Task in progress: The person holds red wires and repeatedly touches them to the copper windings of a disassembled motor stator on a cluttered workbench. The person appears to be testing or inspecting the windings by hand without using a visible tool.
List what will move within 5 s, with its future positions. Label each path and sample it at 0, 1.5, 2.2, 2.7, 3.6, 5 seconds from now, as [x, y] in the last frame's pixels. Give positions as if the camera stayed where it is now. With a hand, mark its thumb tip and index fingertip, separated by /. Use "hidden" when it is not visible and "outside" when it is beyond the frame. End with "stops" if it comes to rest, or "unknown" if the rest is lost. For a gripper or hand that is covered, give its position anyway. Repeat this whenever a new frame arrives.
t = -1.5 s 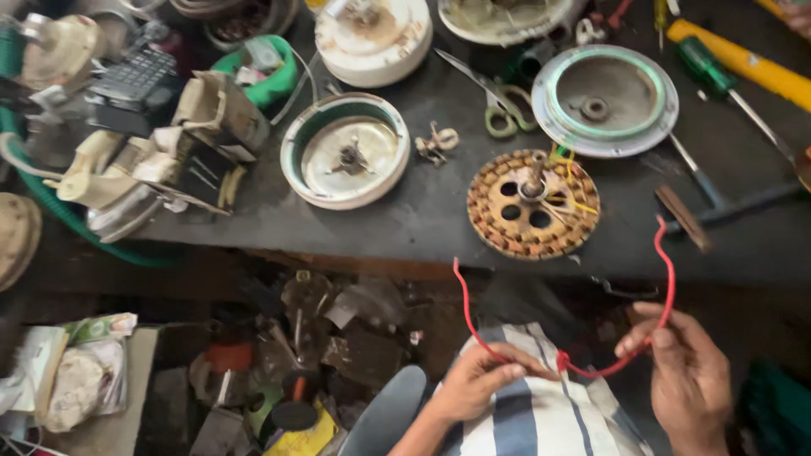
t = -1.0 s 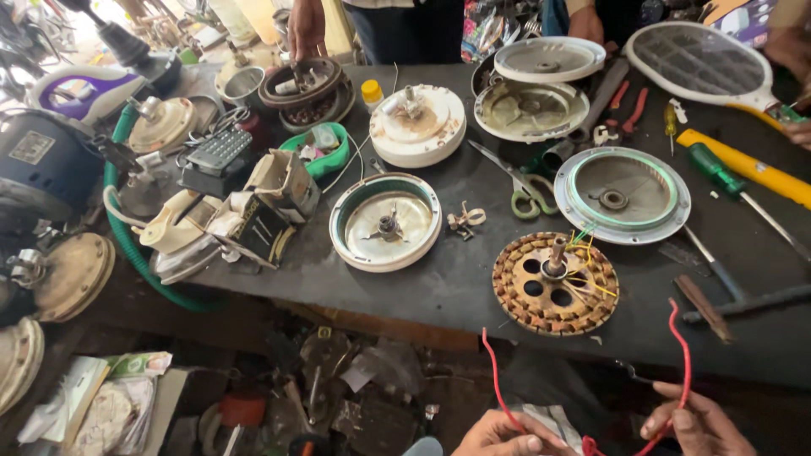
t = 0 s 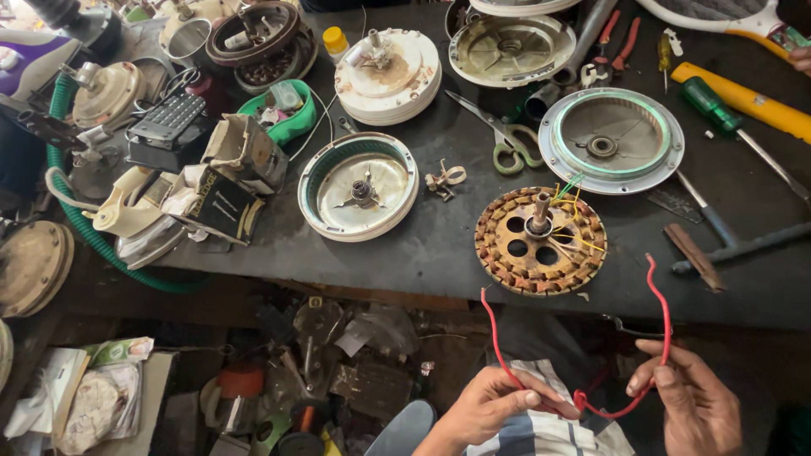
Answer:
red knotted test wires: [580, 399] [587, 392] [585, 385] [585, 387] [584, 393] [515, 365]
left hand: [536, 396]/[558, 400] [553, 394]/[570, 400] [551, 388]/[567, 394] [552, 389]/[568, 396] [553, 394]/[568, 398] [540, 391]/[554, 394]
right hand: [663, 368]/[645, 345] [653, 358]/[634, 341] [652, 371]/[661, 327] [643, 378]/[643, 340] [639, 377]/[638, 337] unknown

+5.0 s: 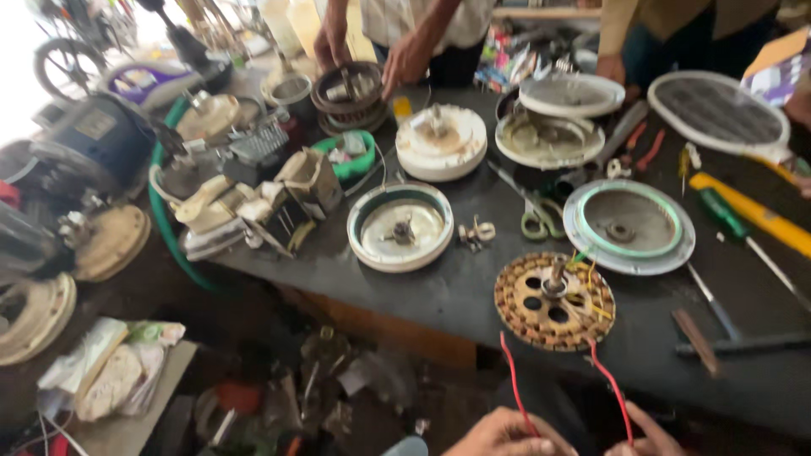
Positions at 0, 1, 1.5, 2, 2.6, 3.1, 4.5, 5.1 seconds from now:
red knotted test wires: [523, 413] outside outside outside outside outside outside [576, 450]
left hand: [545, 442]/[558, 449] [554, 452]/outside [556, 453]/outside [551, 443]/[570, 451] [549, 440]/[568, 448] [550, 441]/[569, 449] [552, 433]/[567, 448] [544, 423]/[566, 440]

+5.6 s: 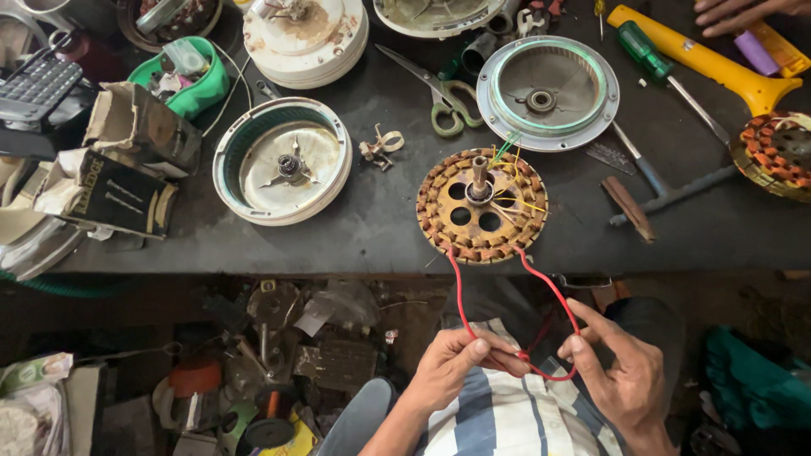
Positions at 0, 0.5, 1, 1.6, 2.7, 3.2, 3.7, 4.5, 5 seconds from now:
left hand: [483, 340]/[510, 350] [475, 336]/[508, 356] [464, 335]/[500, 357] [461, 337]/[497, 360] [464, 334]/[500, 357] stops
right hand: [573, 336]/[576, 299] [578, 334]/[580, 301] [595, 309]/[602, 278] [594, 309]/[602, 280] [591, 319]/[599, 290] [586, 322]/[591, 292] [596, 315]/[603, 285] [591, 328]/[596, 294] [589, 322]/[592, 290]

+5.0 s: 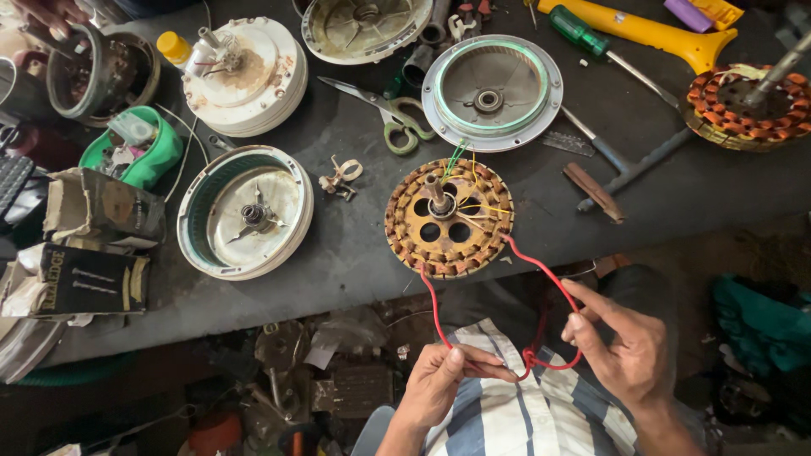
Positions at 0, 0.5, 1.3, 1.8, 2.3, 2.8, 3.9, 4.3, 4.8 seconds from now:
red knotted test wires: [528, 357] [527, 356] [522, 369] [528, 366] [525, 364] [521, 366] [517, 376] stops
left hand: [456, 349]/[497, 364] [455, 350]/[496, 361] [457, 355]/[496, 368] [460, 356]/[494, 379] [461, 352]/[492, 377] [454, 353]/[491, 375] [458, 361]/[496, 374] [468, 367]/[503, 387] [475, 365]/[507, 388]
right hand: [573, 317]/[570, 283] [584, 324]/[583, 288] [594, 322]/[589, 292] [596, 315]/[595, 287] [585, 310]/[584, 273] [587, 309]/[592, 281] [587, 323]/[585, 293] stops

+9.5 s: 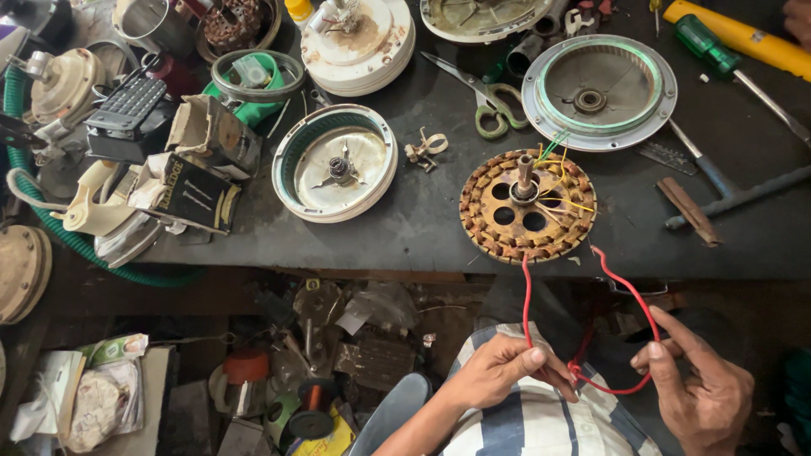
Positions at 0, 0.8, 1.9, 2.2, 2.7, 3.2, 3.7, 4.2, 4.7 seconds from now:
right hand: [651, 342]/[658, 310] [652, 347]/[660, 315] [623, 341]/[629, 308] [627, 341]/[632, 308] [604, 338]/[606, 305] [610, 341]/[615, 307] [617, 343]/[623, 309] [628, 342]/[634, 311] [651, 334]/[660, 305]

